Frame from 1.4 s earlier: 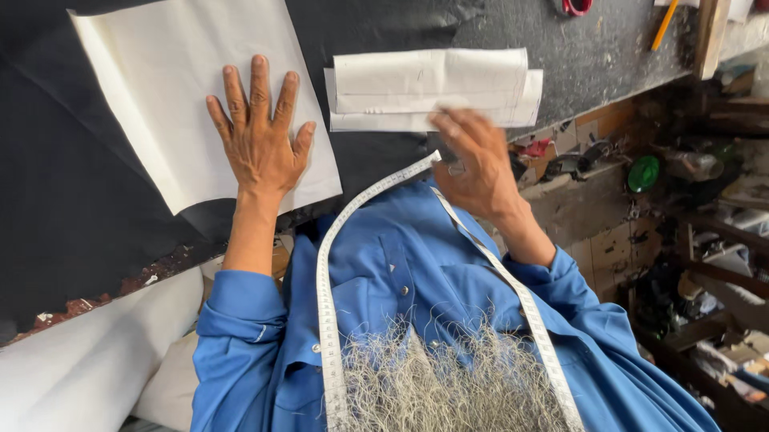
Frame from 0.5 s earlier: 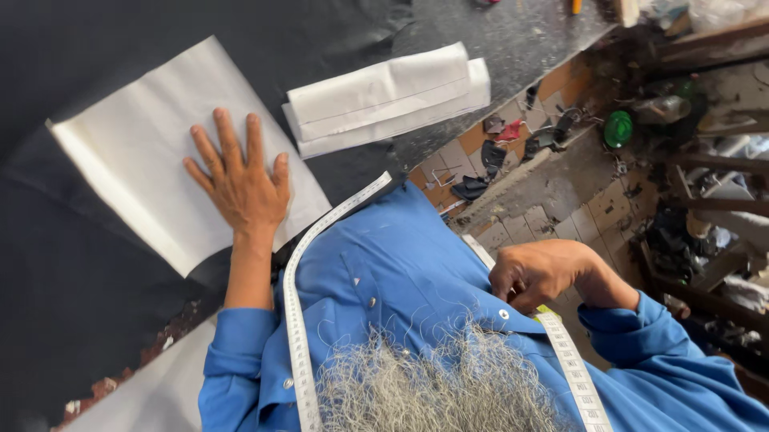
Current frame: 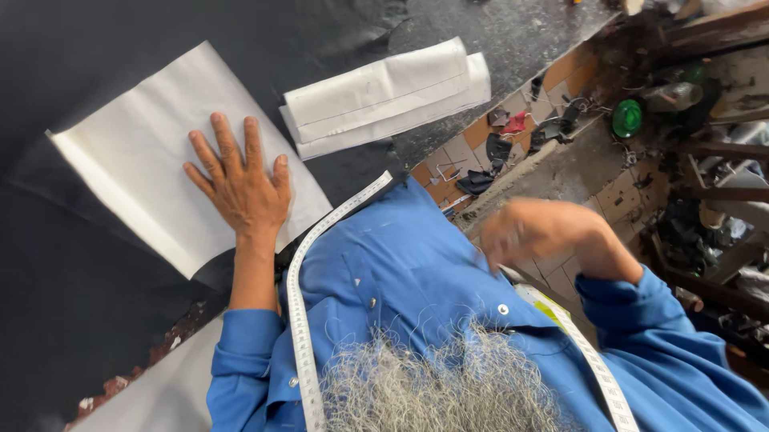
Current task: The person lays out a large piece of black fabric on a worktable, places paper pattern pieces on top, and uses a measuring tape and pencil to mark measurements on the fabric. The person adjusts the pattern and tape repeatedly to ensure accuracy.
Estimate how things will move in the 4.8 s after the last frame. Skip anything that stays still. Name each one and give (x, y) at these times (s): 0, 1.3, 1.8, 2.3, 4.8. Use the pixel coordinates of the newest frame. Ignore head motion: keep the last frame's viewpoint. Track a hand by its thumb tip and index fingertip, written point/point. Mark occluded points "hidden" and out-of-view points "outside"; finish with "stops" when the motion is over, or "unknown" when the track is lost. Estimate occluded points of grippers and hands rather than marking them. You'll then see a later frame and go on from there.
white paper strip pattern with ruled line: (376, 89) (378, 104) (383, 109) (373, 128) (373, 128)
white paper strip pattern marked F: (392, 124) (394, 133) stops
left hand: (286, 154)/(250, 116) (334, 172)/(323, 134) (340, 175)/(328, 136) (326, 182)/(317, 144) (276, 190)/(230, 135)
right hand: (499, 269)/(497, 269) (402, 110)/(415, 62) (422, 108)/(443, 55) (507, 40)/outside outside

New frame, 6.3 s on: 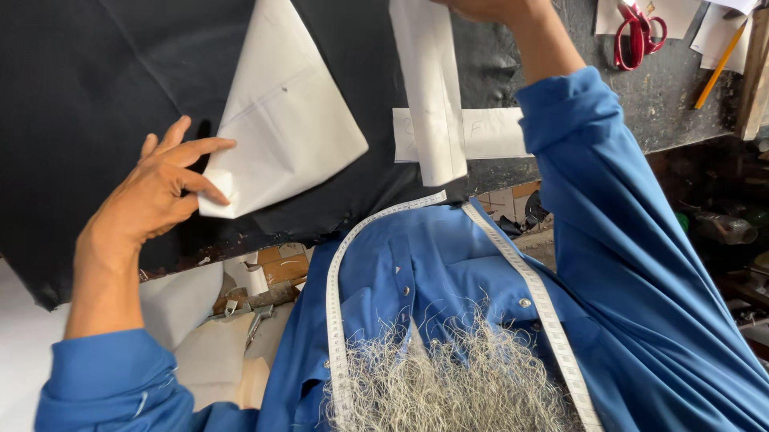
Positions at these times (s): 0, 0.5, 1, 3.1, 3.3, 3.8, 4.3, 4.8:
large white paper bodice pattern: (282, 120) (295, 118) (315, 116) (289, 127) stops
red-handled scissors: (634, 24) (634, 24) (634, 24) hidden (577, 18) (339, 12) (359, 11) (359, 11)
left hand: (185, 204)/(224, 205) (212, 147)/(193, 127) (285, 178)/(227, 140) (402, 143)/(392, 77) (400, 142)/(388, 75) (396, 141)/(388, 74) stops

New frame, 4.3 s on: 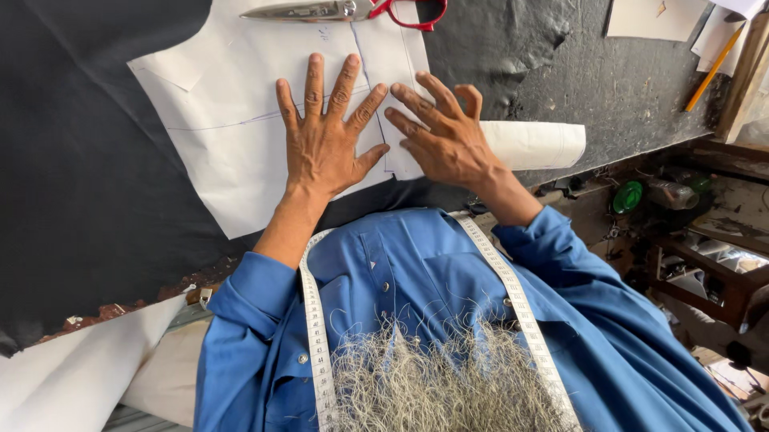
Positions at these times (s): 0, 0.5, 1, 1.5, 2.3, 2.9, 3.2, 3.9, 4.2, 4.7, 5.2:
yellow and white measuring tape: (305, 266) (305, 266) (318, 299) (290, 256) (302, 189) (286, 185) (272, 192) (247, 200) (250, 198) (252, 193) (250, 189)
left hand: (386, 148)/(385, 84) (385, 151)/(381, 84) (310, 331)/(324, 302) (246, 289)/(248, 282) (191, 242)/(186, 243) (184, 235)/(176, 240) (128, 251)/(140, 250) (124, 253)/(121, 258) (129, 254)/(123, 258) (140, 258)/(118, 251) (115, 243)/(118, 253)
right hand: (404, 139)/(387, 108) (397, 149)/(380, 113) (413, 206)/(399, 188) (300, 289)/(273, 251) (382, 183)/(382, 175) (352, 178)/(361, 174) (349, 176)/(345, 178) (313, 193)/(311, 186) (314, 191)/(318, 184) (323, 197)/(322, 180) (313, 178)/(331, 182)

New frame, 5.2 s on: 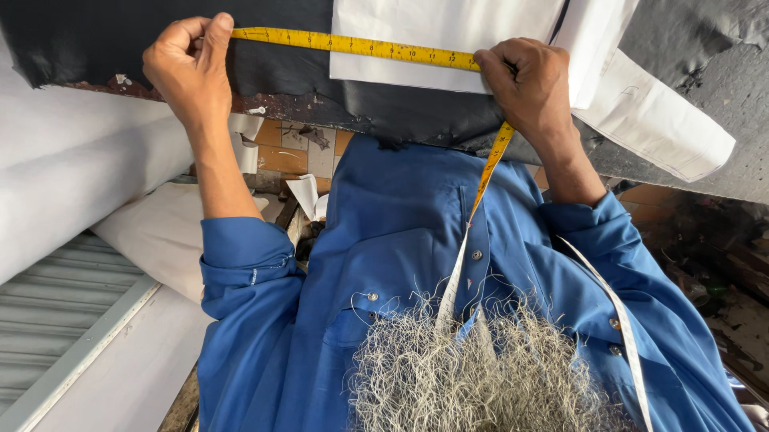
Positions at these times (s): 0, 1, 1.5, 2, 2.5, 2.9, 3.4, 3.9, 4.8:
white paper strip pattern with ruled line: (595, 38) (595, 38) (595, 38) (595, 38) (595, 38) (599, 26) (612, 19) (639, 8) (639, 8)
yellow and white measuring tape: (367, 48) (377, 49) (423, 50) (438, 51) stops
left hand: (227, 15)/(220, 32) (368, 77)/(362, 49) (400, 85)/(383, 48) (400, 85)/(381, 47) (399, 88)/(381, 46) (400, 85)/(380, 45) (399, 87)/(380, 45) (403, 84)/(386, 43) (387, 76)/(373, 43)
right hand: (481, 52)/(491, 69) (483, 57)/(493, 66) (559, 60)/(559, 62) (562, 65)/(576, 73) (559, 63)/(616, 26) (554, 65)/(601, 31) (562, 63)/(605, 27) (584, 66)/(599, 75) (585, 70)/(602, 76)

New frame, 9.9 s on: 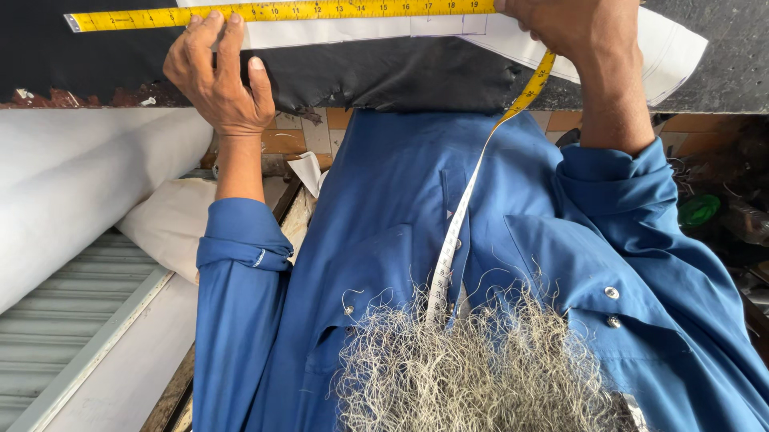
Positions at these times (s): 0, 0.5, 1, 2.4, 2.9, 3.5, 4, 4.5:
white paper strip pattern with ruled line: (448, 25) (448, 25) (448, 25) (448, 25) (452, 2) outside outside outside
yellow and white measuring tape: (312, 11) (312, 10) (328, 12) (317, 31) (299, 35) (283, 32) stops
left hand: (256, 58)/(234, 18) (253, 60)/(238, 19) (271, 41)/(260, 32) (406, 60)/(423, 40) (399, 64)/(424, 40) (392, 55)/(411, 36) stops
right hand: outside/(517, 5) outside/(521, 7) (515, 5)/outside unknown

